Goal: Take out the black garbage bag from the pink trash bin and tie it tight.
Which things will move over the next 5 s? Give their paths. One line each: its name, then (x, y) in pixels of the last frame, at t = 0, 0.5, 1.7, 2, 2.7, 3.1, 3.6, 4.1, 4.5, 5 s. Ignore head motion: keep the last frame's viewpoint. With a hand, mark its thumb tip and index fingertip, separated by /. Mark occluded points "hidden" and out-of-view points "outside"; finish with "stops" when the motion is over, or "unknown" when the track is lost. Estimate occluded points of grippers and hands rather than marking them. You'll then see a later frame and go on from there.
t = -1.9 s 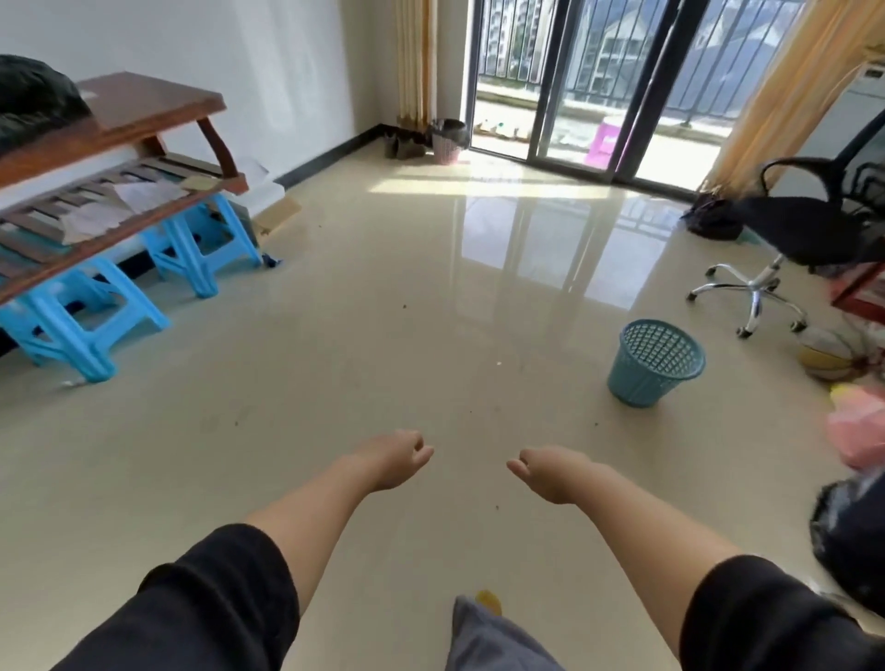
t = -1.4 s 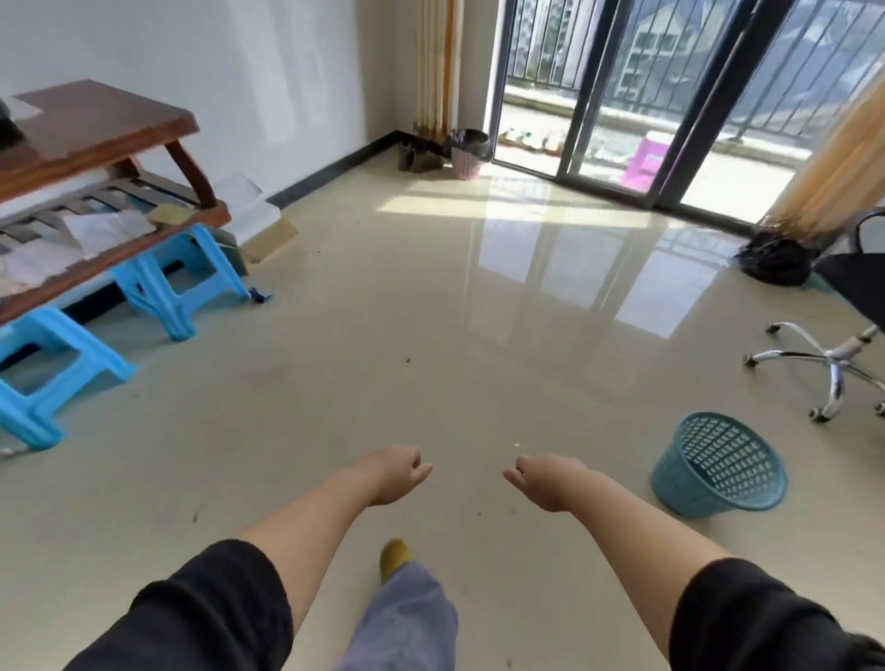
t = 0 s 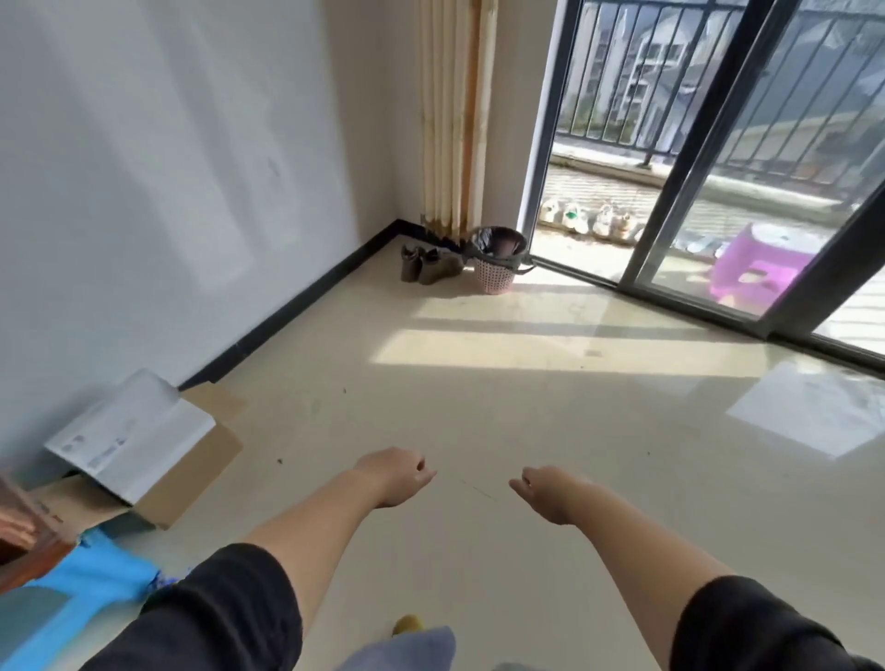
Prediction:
left hand: (434, 464)/(417, 472) (463, 291)/(450, 304) (490, 216)/(485, 218) (484, 245)/(485, 251) (476, 248)/(480, 252) (477, 251)/(479, 254) (483, 239)/(484, 243) (491, 238)/(492, 243) (488, 245)/(493, 242) (501, 240)/(505, 244)
right hand: (512, 478)/(529, 482) (515, 299)/(526, 309) (526, 219)/(529, 231) (515, 253)/(516, 262) (516, 253)/(512, 260) (516, 252)/(515, 259) (522, 240)/(520, 240) (499, 250)/(494, 249) (513, 253)/(507, 252) (498, 250)/(495, 247)

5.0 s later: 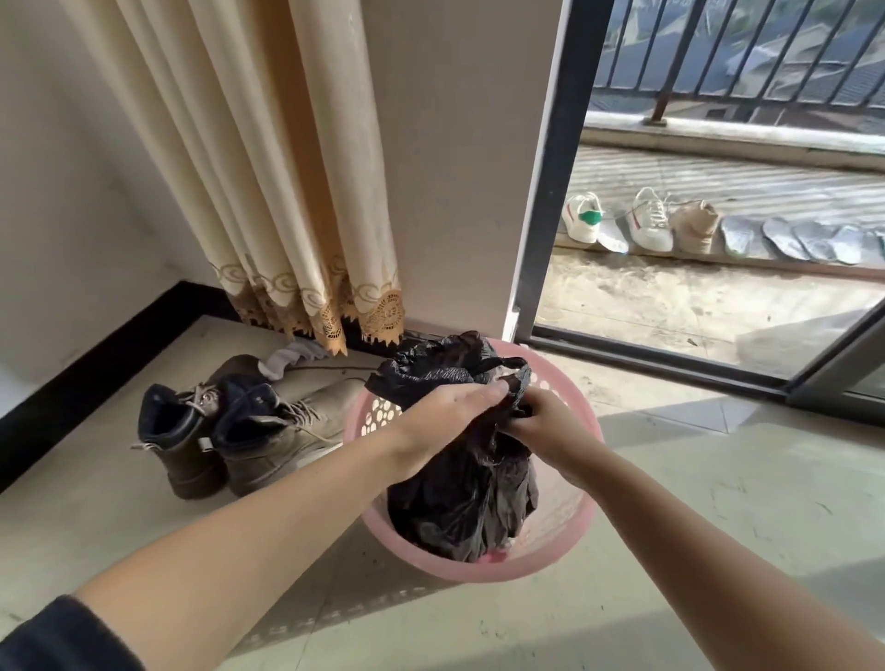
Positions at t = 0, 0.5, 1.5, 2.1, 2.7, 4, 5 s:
black garbage bag: (460, 457) (470, 453) (538, 295) (606, 491) (562, 538) (562, 511) (548, 551)
pink perforated trash bin: (477, 463) (476, 464) (456, 394) (425, 365) (422, 356) stops
left hand: (506, 388)/(524, 399) (430, 392)/(456, 364) (401, 412)/(398, 417) (406, 385)/(403, 400) (542, 424)/(531, 437) (542, 345)/(560, 338) (571, 475)/(567, 408)
right hand: (490, 417)/(475, 403) (483, 434)/(481, 399) (593, 261)/(586, 220) (623, 412)/(604, 401) (537, 468)/(552, 409) (624, 334)/(605, 308) (562, 381)/(534, 429)

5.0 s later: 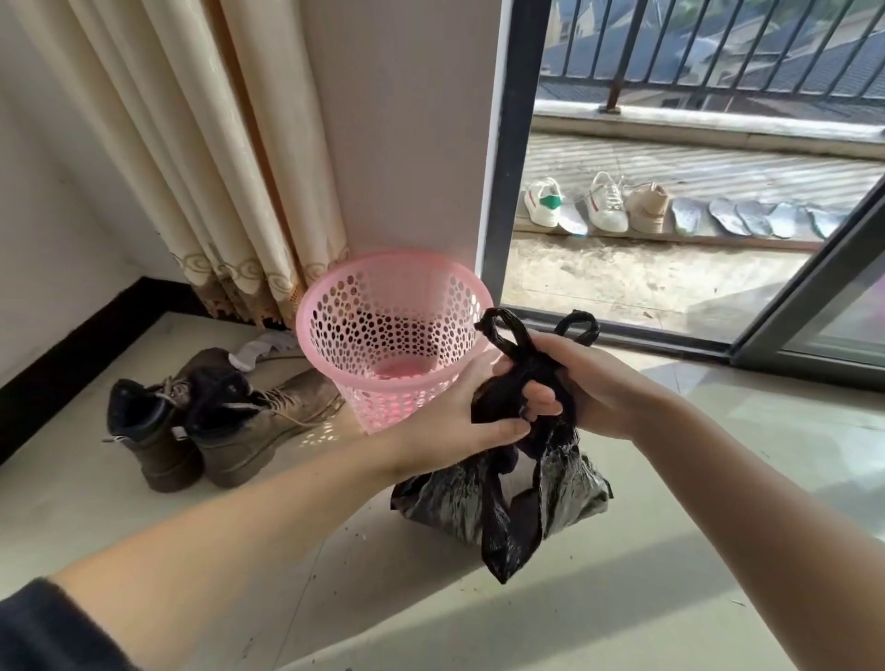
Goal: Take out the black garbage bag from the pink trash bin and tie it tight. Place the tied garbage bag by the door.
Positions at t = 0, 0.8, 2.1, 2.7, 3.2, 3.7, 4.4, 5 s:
black garbage bag: (505, 477) (475, 513) (475, 523) (480, 517) (454, 528) (556, 531) hidden hidden
left hand: (528, 421)/(524, 364) (497, 413)/(503, 425) (459, 412)/(484, 382) (490, 421)/(477, 443) (481, 470)/(445, 478) (580, 429)/(533, 442) unknown
right hand: (517, 338)/(493, 381) (505, 407)/(489, 383) (516, 364)/(502, 381) (509, 416)/(528, 433) (495, 479)/(504, 478) (614, 440)/(612, 447) unknown

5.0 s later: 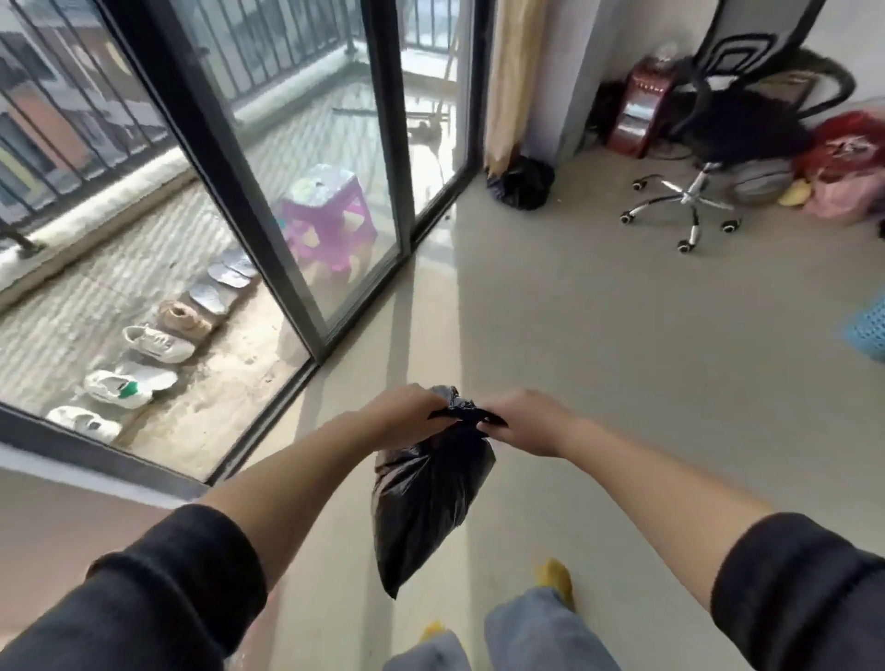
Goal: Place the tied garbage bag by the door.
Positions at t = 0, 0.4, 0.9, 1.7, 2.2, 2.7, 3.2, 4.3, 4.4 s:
black garbage bag: (429, 487) (707, 483) outside outside outside outside outside outside outside
left hand: (454, 416)/(437, 425) (760, 452)/(727, 451) outside outside outside outside outside outside outside
right hand: (479, 422)/(489, 424) (774, 473)/(771, 475) outside outside outside outside outside outside outside

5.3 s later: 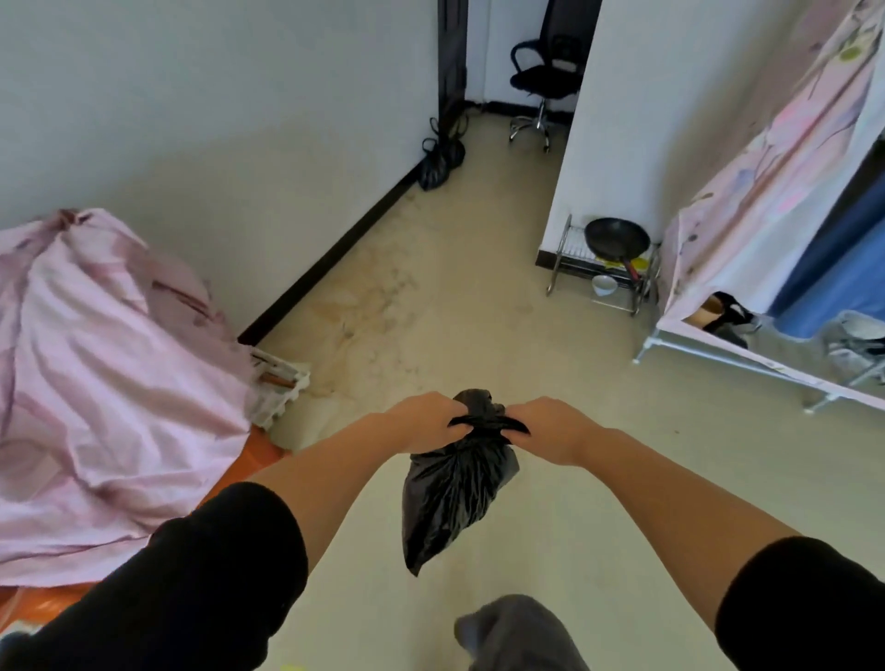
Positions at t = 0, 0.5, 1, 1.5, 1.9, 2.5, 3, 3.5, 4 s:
black garbage bag: (456, 477) (509, 274) (458, 175) (454, 128) (455, 105) (433, 82) (434, 105) (416, 152) (414, 159)
left hand: (468, 424)/(454, 432) (500, 235)/(492, 241) (457, 149)/(452, 155) (450, 106)/(446, 110) (451, 89)/(447, 96) (432, 75)/(430, 81) (407, 85)/(408, 91) (384, 97)/(380, 101) (386, 97)/(382, 99)
right hand: (503, 426)/(511, 432) (522, 234)/(527, 240) (474, 150)/(480, 151) (464, 104)/(468, 111) (462, 87)/(466, 93) (441, 70)/(446, 73) (427, 99)/(430, 103) (420, 141)/(420, 146) (421, 152)/(424, 153)

